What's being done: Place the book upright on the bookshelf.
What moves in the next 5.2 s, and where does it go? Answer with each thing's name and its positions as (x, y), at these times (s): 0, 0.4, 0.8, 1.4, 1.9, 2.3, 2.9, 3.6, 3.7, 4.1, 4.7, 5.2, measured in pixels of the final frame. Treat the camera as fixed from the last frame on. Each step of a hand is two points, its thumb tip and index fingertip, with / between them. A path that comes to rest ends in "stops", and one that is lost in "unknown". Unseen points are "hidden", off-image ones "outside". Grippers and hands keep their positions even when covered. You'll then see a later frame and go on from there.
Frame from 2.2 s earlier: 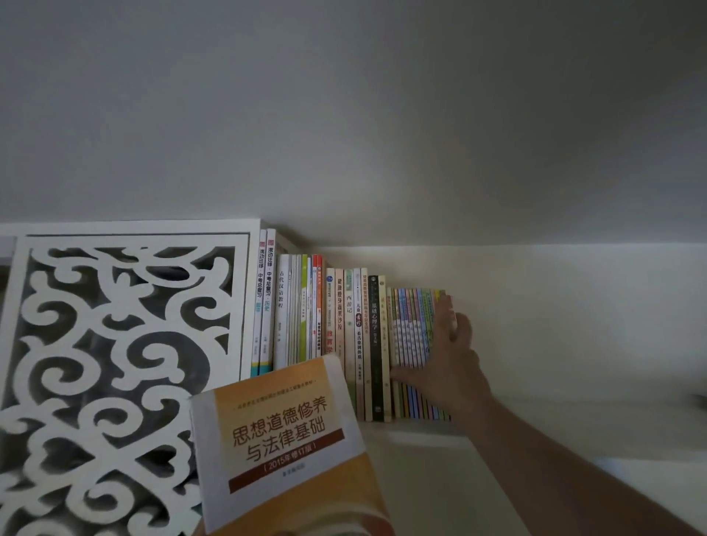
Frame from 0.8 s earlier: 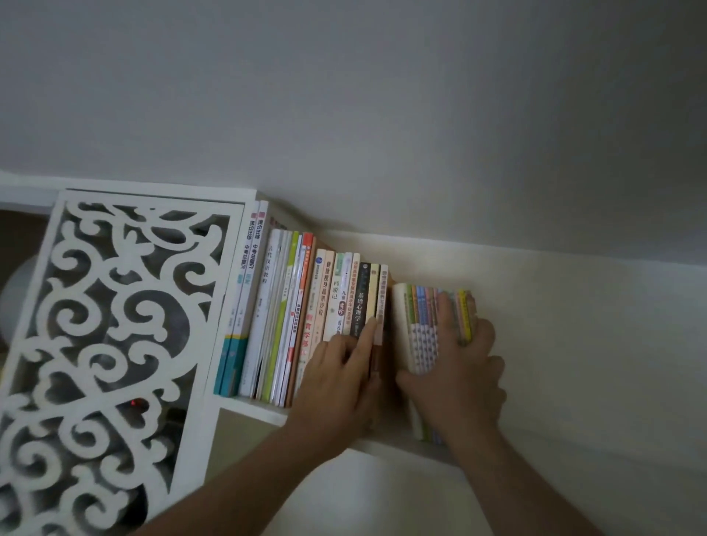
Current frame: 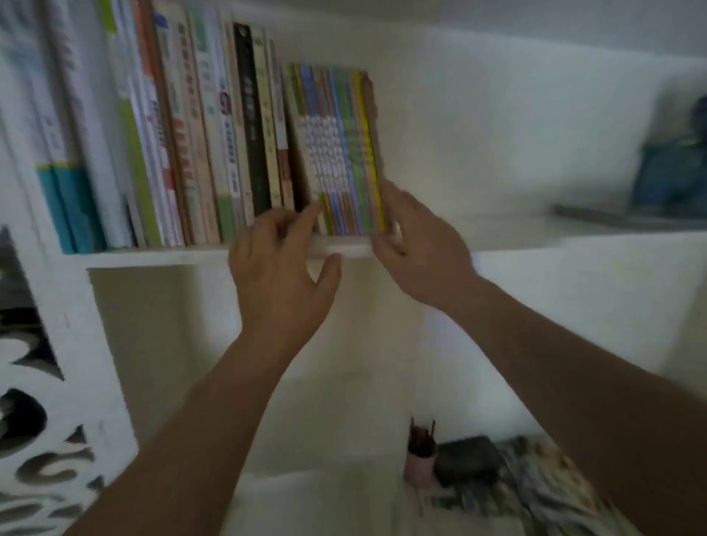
bunch of thin colourful books: (337, 152) hidden hidden hidden hidden hidden hidden hidden hidden (383, 165) (341, 144) (402, 146)
cream and green book: hidden outside outside outside outside (686, 480) (670, 490) (633, 459) (631, 454) (616, 371) (180, 179) (304, 107)
white book with red deer: (378, 149) hidden hidden hidden hidden hidden hidden hidden hidden (438, 157) stops
left hand: (333, 252)/(313, 201) (468, 416)/(468, 400) (638, 463)/(627, 415) outside/(694, 520) (666, 459)/(669, 459) (644, 481)/(639, 477) (646, 515)/(633, 502) (607, 478)/(593, 472) (605, 476)/(591, 469) (576, 403)/(555, 361) (216, 253)/(182, 207) (280, 160)/(269, 114)
right hand: (375, 237)/(385, 173) (607, 463)/(588, 439) outside/(662, 530) outside outside outside/(684, 496) (690, 530)/(673, 502) (630, 486)/(634, 463) (629, 481)/(630, 455) (600, 427)/(594, 360) (291, 211)/(358, 108) (357, 202)/(417, 101)

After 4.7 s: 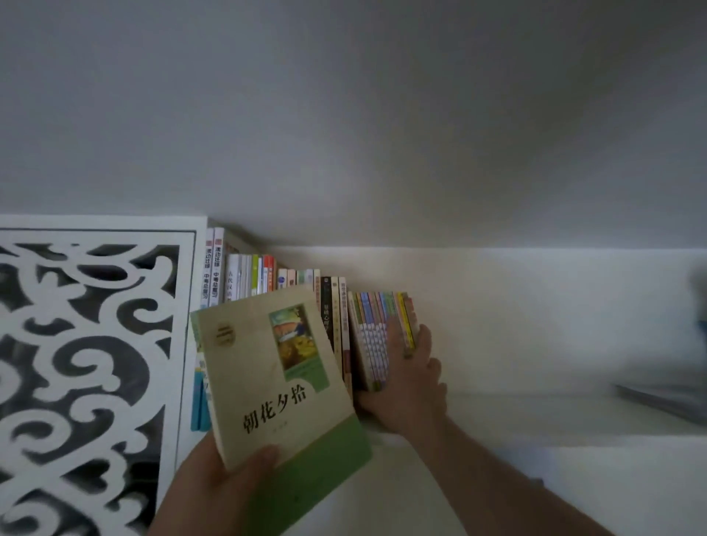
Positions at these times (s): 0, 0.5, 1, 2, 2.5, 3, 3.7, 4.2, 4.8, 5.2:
orange and white textbook: (345, 337) (345, 337) (345, 337) (345, 337) (345, 337) (345, 337) (345, 337) (375, 365) (375, 371) (374, 374)
bunch of thin colourful books: (383, 343) (431, 342) (429, 345) (389, 342) (389, 338) (391, 341) (420, 366) stops
cream and green book: (278, 403) (355, 335) (376, 337) (353, 347) (351, 341) (355, 336) (265, 327) (336, 315) (375, 302) (348, 345)
black-spined book and thin cream book: (330, 315) (330, 315) (330, 315) (330, 315) (330, 315) (330, 315) (336, 348) (361, 358) (357, 366) (354, 368)
left hand: (288, 442)/(272, 407) (338, 363)/(333, 331) (383, 359)/(366, 320) (333, 271)/(353, 255) (333, 280)/(354, 263) (353, 266)/(360, 252) (253, 221)/(268, 215) (320, 222)/(336, 221) (358, 220)/(378, 224) (355, 265)/(362, 267)
right hand: (345, 392)/(396, 315) (398, 383)/(440, 308) (410, 390)/(444, 311) (354, 387)/(400, 312) (348, 384)/(399, 311) (361, 371)/(408, 311) (313, 324)/(323, 272) (358, 322)/(360, 303) (339, 299)/(362, 302) (348, 305)/(357, 302)

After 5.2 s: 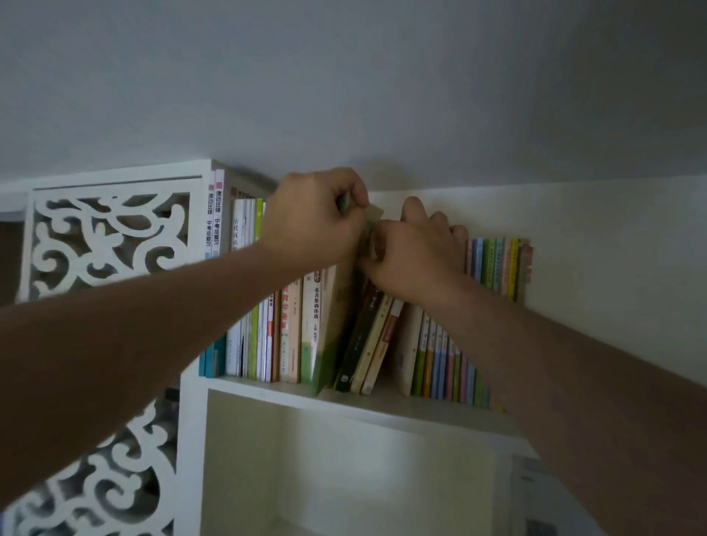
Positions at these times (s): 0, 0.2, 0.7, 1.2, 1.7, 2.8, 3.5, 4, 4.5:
orange and white textbook: (384, 343) (379, 324) (358, 333) stops
bunch of thin colourful books: (464, 337) (464, 337) (463, 318) (413, 314) (405, 316) stops
cream and green book: (337, 304) (332, 320) (321, 329) stops
black-spined book and thin cream book: (365, 334) (356, 314) (341, 336) stops
white book with red deer: (525, 287) (525, 287) (489, 306) (422, 305) hidden hidden hidden hidden hidden
left hand: (354, 204)/(365, 207) (351, 224)/(344, 219) (418, 266)/(429, 220) (380, 252)/(379, 227) (435, 531)/(456, 483) unknown
right hand: (358, 257)/(373, 254) (351, 267)/(352, 230) (438, 332)/(484, 284) (381, 343)/(433, 258) (485, 448)/(478, 401) unknown

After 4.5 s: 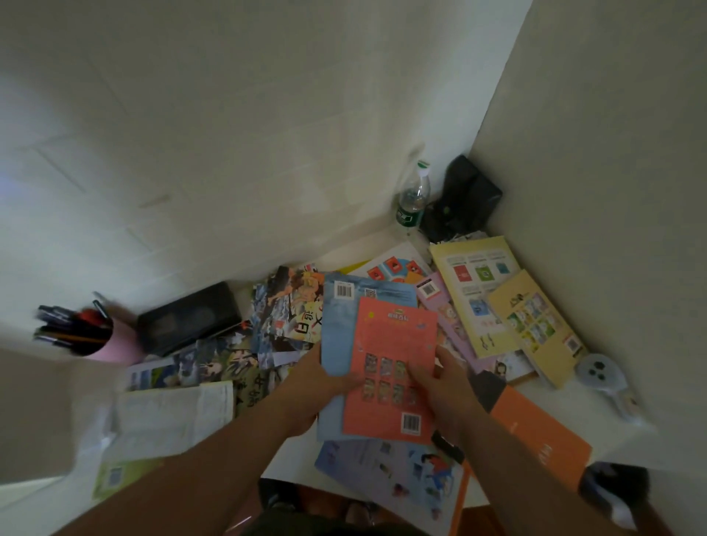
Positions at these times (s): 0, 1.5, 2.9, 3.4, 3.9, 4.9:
red and purple children's encyclopedia: (390, 370) (342, 317) (362, 353) hidden hidden hidden
blue book with umbrella cover: (348, 343) (370, 321) (352, 405) stops
left hand: (362, 375)/(355, 345) (287, 306)/(358, 319) (352, 369)/(326, 329) unknown
right hand: (407, 361)/(413, 346) (322, 392)/(331, 339) (388, 360)/(377, 358) unknown

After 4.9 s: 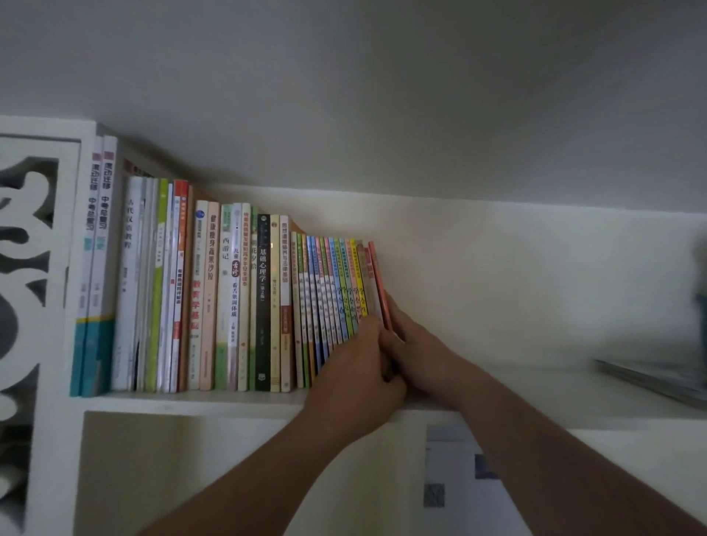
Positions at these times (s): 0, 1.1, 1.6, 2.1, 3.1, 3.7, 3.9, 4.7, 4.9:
red and purple children's encyclopedia: (381, 304) (281, 311) (340, 274) (373, 309) hidden hidden hidden hidden hidden
white book with red deer: (370, 293) (378, 315) (395, 360) (389, 308) hidden hidden hidden hidden hidden
left hand: (398, 373)/(392, 349) (298, 341)/(293, 317) (363, 301)/(355, 257) (413, 337)/(374, 264) outside outside outside outside outside
right hand: (367, 318)/(375, 282) (364, 341)/(365, 310) (385, 352)/(385, 316) (406, 353)/(386, 311) outside outside outside outside outside

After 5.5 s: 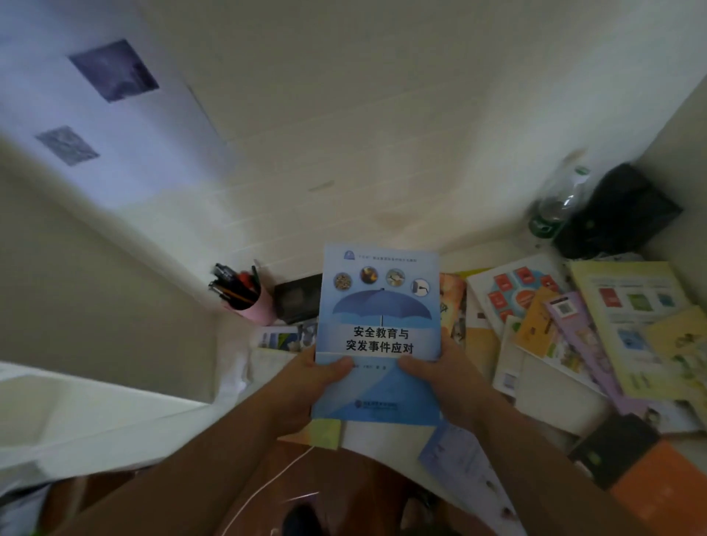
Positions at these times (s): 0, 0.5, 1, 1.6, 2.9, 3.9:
blue book with umbrella cover: (378, 334) (183, 433) hidden hidden hidden hidden
left hand: (349, 363)/(353, 356) (164, 483)/(182, 433) unknown
right hand: (395, 362)/(404, 334) (231, 457)/(250, 411) unknown

